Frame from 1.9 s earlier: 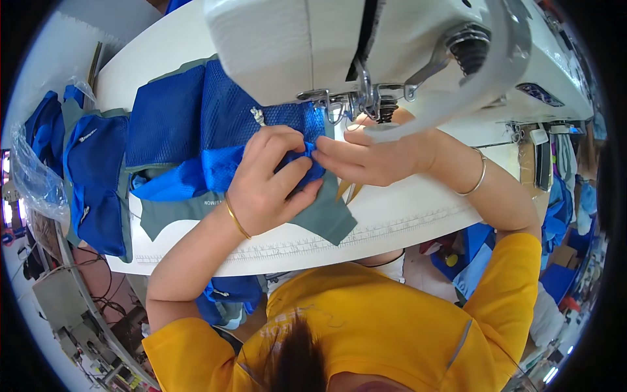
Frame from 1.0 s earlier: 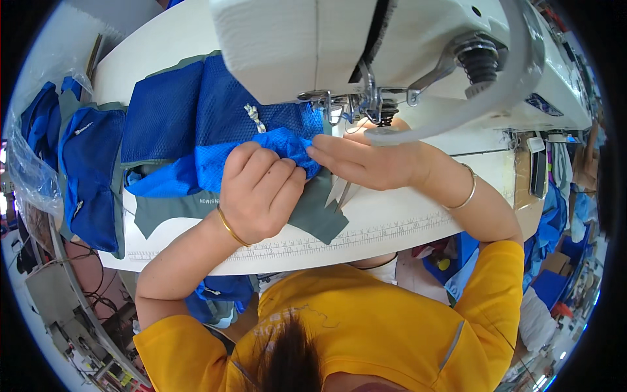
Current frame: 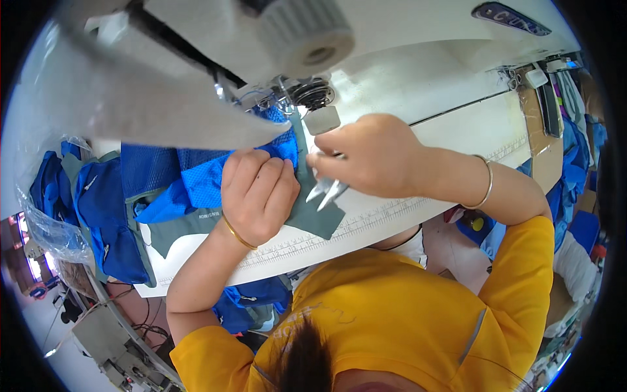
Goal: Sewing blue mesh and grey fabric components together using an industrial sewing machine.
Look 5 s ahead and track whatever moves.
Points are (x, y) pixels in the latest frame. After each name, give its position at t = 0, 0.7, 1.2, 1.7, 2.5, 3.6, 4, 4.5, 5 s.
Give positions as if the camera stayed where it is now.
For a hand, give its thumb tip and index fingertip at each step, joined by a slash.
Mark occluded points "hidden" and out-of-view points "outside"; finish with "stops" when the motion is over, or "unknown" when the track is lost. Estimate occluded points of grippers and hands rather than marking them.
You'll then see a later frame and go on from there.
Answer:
blue mesh and grey fabric panel: (201, 163) (199, 169) (202, 171) (199, 176) (200, 169) (202, 162) (201, 162) (205, 166) (204, 161)
metal thread snips: (330, 186) (315, 146) (307, 149) (319, 139) (311, 143) (317, 136) (313, 139) (318, 138) (321, 128)
left hand: (290, 177)/(289, 162) (272, 171)/(289, 149) (277, 174)/(289, 148) (279, 171)/(290, 150) (280, 173)/(293, 152) (284, 171)/(296, 147) (288, 172)/(296, 146) (291, 173)/(300, 146) (291, 166)/(298, 139)
right hand: (334, 171)/(331, 163) (333, 155)/(337, 146) (333, 155)/(336, 154) (344, 146)/(343, 143) (333, 147)/(332, 144) (339, 138)/(336, 134) (331, 140)/(325, 133) (338, 141)/(332, 141) (335, 131)/(327, 123)

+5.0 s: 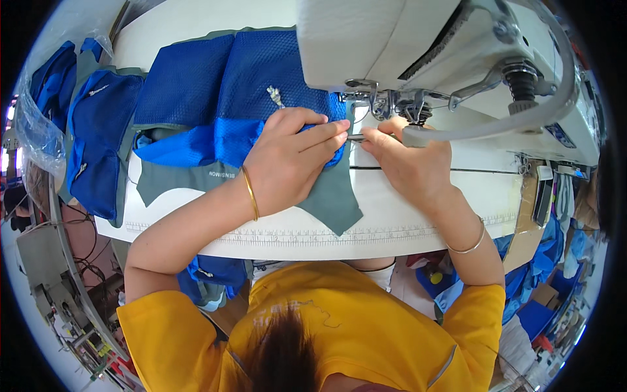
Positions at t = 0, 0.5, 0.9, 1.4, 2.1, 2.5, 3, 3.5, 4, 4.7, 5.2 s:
blue mesh and grey fabric panel: (240, 118) (241, 107) (242, 106) (241, 106) (240, 104) (238, 106) (238, 104) (236, 106) (211, 143) (235, 112) (238, 103)
metal thread snips: (361, 138) (359, 125) (358, 131) (356, 127) (351, 128) (348, 129) (353, 124) hidden hidden hidden hidden
left hand: (322, 160)/(342, 139) (321, 146)/(337, 130) (323, 147)/(338, 132) (325, 151)/(339, 131) (316, 143)/(329, 127) (318, 145)/(334, 129) (320, 143)/(331, 126) (316, 148)/(327, 132) (313, 142)/(325, 131) (318, 148)/(334, 135) (317, 135)/(337, 118)
right hand: (371, 146)/(369, 137) (369, 134)/(375, 132) (375, 141)/(376, 141) (370, 140)/(372, 137) (373, 140)/(372, 136) (364, 134)/(364, 134) (374, 134)/(379, 137) (375, 136)/(377, 136) (371, 130)/(375, 135) (373, 138)/(375, 138) (384, 126)/(379, 120)

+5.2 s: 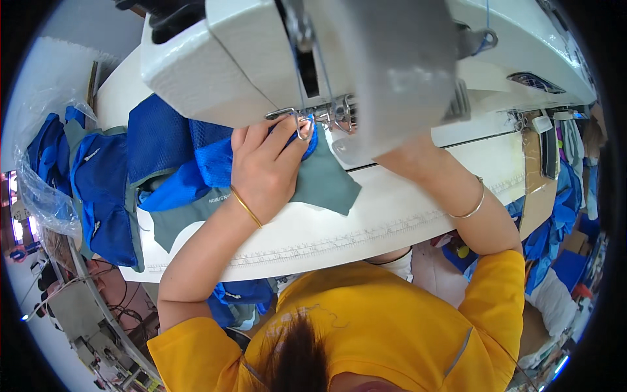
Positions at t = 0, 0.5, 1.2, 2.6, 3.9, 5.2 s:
metal thread snips: hidden (329, 127) (324, 129) (334, 114) (319, 134) (330, 126)
left hand: (295, 150)/(307, 130) (290, 146)/(300, 135) (285, 156)/(306, 140) (297, 147)/(311, 131) (295, 152)/(303, 137) (290, 162)/(307, 139)
right hand: (357, 124)/(349, 119) (350, 131)/(347, 128) (347, 137)/(347, 135) (343, 118)/(347, 106) (343, 142)/(338, 137) (353, 129)/(351, 126)

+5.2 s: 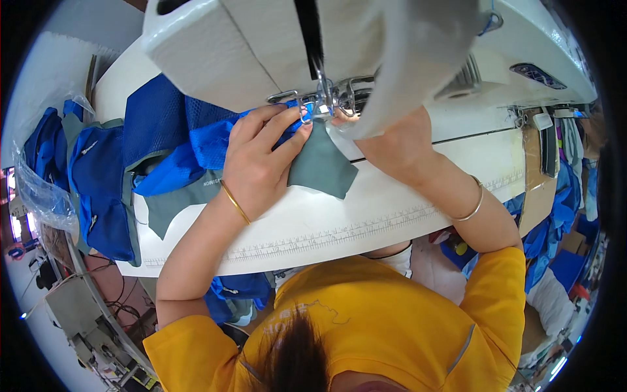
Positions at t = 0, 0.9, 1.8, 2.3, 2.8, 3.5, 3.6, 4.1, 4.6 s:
blue mesh and grey fabric panel: (208, 125) (208, 125) (204, 140) (201, 161) (204, 126) (202, 123) (190, 125) (183, 139) (193, 136)
left hand: (289, 154)/(306, 131) (293, 144)/(309, 121) (272, 134)/(293, 120) (269, 142)/(303, 116) (281, 144)/(306, 125) (278, 138)/(295, 112) (258, 135)/(272, 107) (272, 130)/(287, 115) (268, 140)/(291, 125)

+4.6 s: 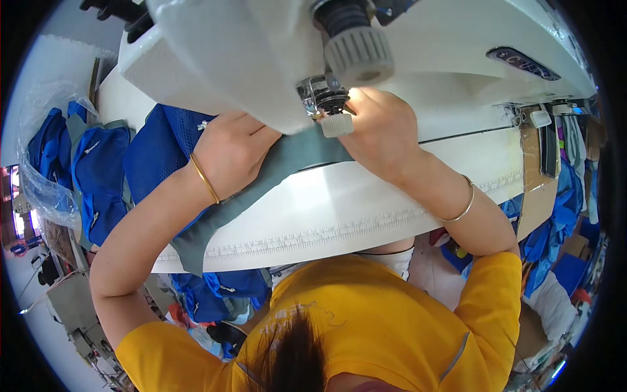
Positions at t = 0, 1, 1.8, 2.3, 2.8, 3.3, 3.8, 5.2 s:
blue mesh and grey fabric panel: (188, 137) (199, 152) (199, 137) (198, 135) (195, 135) (233, 200) (237, 194) (225, 207)
metal thread snips: hidden (310, 119) (319, 115) (316, 114) (332, 113) (343, 149) hidden hidden
left hand: (260, 141)/(283, 126) (269, 145)/(291, 120) (269, 137)/(295, 115) (271, 134)/(293, 112) (270, 132)/(289, 114) (257, 140)/(276, 127) (247, 138)/(279, 125) (255, 141)/(286, 128)
right hand: (338, 120)/(331, 113) (328, 120)/(338, 124) (327, 121)/(333, 113) (323, 120)/(335, 121) (329, 124)/(329, 103) (340, 136)/(352, 130) (333, 122)/(338, 126) (340, 117)/(337, 120)

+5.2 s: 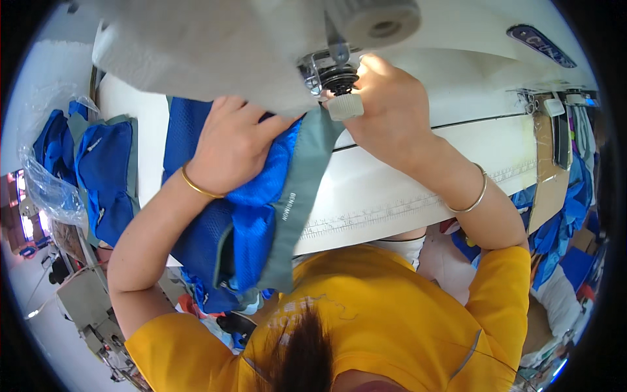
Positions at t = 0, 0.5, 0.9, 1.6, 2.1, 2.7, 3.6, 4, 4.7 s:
blue mesh and grey fabric panel: (230, 198) (234, 196) (235, 195) (238, 204) (240, 202) (240, 200) (248, 199) (250, 201) (252, 207)
metal thread snips: hidden (329, 98) (327, 91) (319, 100) (315, 101) (312, 103) (325, 95) (328, 90) (342, 188)
left hand: (259, 128)/(291, 113) (277, 125)/(301, 107) (279, 122)/(302, 102) (279, 125)/(293, 108) (272, 126)/(288, 106) (272, 128)/(292, 112) (284, 124)/(299, 105) (282, 124)/(300, 102) (283, 140)/(289, 112)
right hand: (348, 101)/(345, 103) (333, 101)/(330, 89) (351, 95)/(353, 94) (332, 102)/(335, 95) (343, 103)/(344, 106) (337, 109)/(341, 111) (339, 96)/(327, 86) (352, 92)/(346, 93) (348, 166)/(329, 145)

